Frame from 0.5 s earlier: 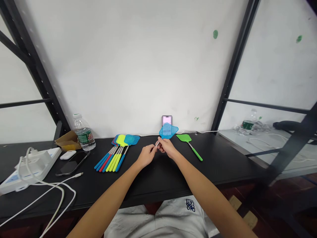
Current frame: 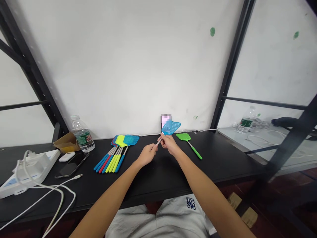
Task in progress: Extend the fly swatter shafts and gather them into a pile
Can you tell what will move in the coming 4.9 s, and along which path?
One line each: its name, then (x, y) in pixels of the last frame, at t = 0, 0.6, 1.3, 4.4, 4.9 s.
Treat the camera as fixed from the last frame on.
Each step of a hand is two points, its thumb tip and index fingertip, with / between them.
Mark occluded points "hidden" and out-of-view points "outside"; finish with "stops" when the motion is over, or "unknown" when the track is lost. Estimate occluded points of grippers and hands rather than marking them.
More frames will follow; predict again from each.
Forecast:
blue telescopic fly swatter: (163, 135) (164, 135) (173, 137) (148, 131) (143, 131)
right hand: (161, 133)/(159, 140) (159, 135)/(158, 141) (180, 128)/(178, 133) (152, 142)/(152, 145) (148, 151)/(153, 155)

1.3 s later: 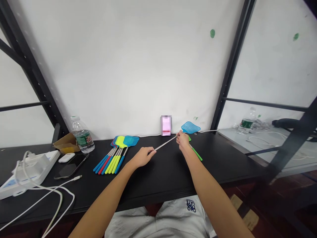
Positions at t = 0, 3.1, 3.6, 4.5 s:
blue telescopic fly swatter: (173, 138) (147, 132) (142, 132) (194, 143)
right hand: (180, 129)/(179, 134) (152, 143)/(152, 147) (148, 152)/(153, 156) (205, 152)/(210, 156)

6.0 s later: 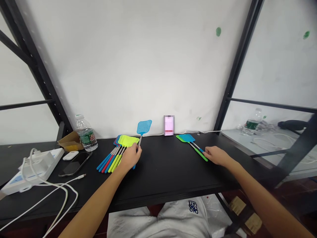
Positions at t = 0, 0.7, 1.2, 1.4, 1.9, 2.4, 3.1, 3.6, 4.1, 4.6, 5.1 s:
blue telescopic fly swatter: (140, 139) (141, 141) (142, 139) (148, 138) (161, 139) (171, 137) (178, 138) (177, 133) (186, 138) (170, 141) (163, 144)
left hand: (140, 147)/(138, 151) (141, 148)/(138, 153) (142, 147)/(140, 152) (145, 148)/(144, 151) (153, 152)/(151, 154) (161, 148)/(160, 151) (166, 151)/(164, 154) (170, 148)/(167, 159) (157, 148)/(154, 152) (155, 146)/(154, 148) (163, 147)/(162, 152)
right hand: (204, 153)/(209, 156) (198, 152)/(204, 154) (197, 151)/(202, 152) (180, 145)/(185, 149) (159, 138)/(156, 143) unknown

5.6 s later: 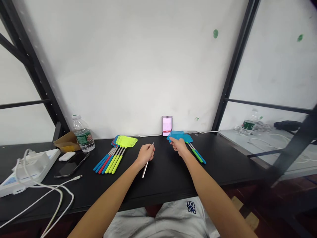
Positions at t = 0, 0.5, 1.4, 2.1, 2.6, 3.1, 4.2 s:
blue telescopic fly swatter: (171, 137) (161, 148) (161, 148) (160, 149) (159, 149) (159, 146) (159, 141)
left hand: (156, 145)/(154, 150) (157, 156)/(156, 157) (157, 157)/(156, 157) (158, 156)/(156, 157) (158, 156)/(156, 157) (158, 150)/(156, 155) (157, 147)/(158, 152)
right hand: (169, 137)/(172, 142) (165, 147)/(168, 147) (167, 145)/(169, 147) (165, 145)/(168, 146) (166, 146)/(169, 147) (165, 142)/(167, 143) (164, 139)/(166, 142)

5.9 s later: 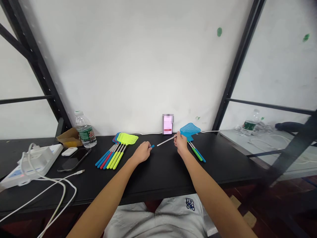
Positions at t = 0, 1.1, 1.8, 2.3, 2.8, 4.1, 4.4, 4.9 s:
blue telescopic fly swatter: (177, 136) (170, 131) (153, 132) (152, 133) (161, 132) (176, 130) (164, 136) (163, 135)
left hand: (151, 148)/(150, 149) (163, 149)/(159, 153) (157, 150)/(154, 154) (157, 150)/(154, 153) unknown
right hand: (178, 130)/(176, 135) (168, 131)/(164, 137) (151, 134)/(152, 141) (150, 136)/(150, 142) (158, 134)/(154, 141) (176, 129)/(174, 134) (164, 134)/(161, 136) (163, 134)/(160, 136)

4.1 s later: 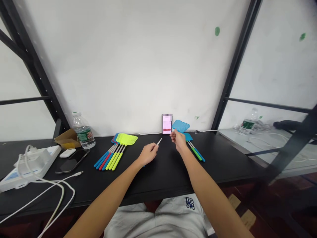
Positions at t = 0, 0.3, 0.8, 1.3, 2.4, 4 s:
blue telescopic fly swatter: (175, 130) (163, 137) (162, 136) (160, 135) (160, 136) (173, 135)
left hand: (159, 147)/(157, 152) (160, 147)/(158, 152) (158, 146)/(157, 152) (157, 144)/(157, 150) (158, 145)/(157, 151) (153, 149)/(150, 155)
right hand: (175, 130)/(173, 134) (163, 134)/(160, 137) (162, 135)/(159, 137) (159, 136)/(157, 139) (160, 135)/(157, 141) (188, 129)/(186, 134)

